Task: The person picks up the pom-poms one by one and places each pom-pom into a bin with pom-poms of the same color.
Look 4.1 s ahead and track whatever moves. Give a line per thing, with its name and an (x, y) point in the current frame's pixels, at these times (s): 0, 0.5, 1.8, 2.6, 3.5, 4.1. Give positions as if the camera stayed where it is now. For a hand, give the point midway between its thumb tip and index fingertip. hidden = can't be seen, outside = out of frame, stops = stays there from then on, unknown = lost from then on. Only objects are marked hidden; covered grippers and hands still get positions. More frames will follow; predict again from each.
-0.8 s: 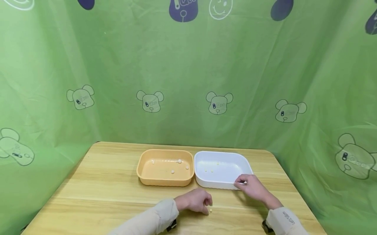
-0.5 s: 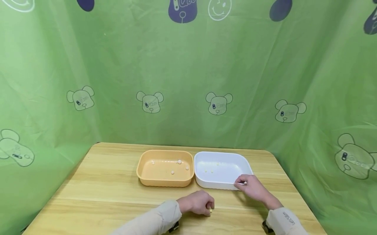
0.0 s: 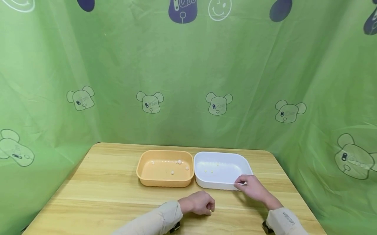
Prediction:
small yellow pom-pom: (210, 211) (207, 211) (208, 187) (208, 174) (206, 162) (202, 161)
left hand: (220, 210) (216, 211) (218, 188) (219, 175) (215, 163) (212, 161)

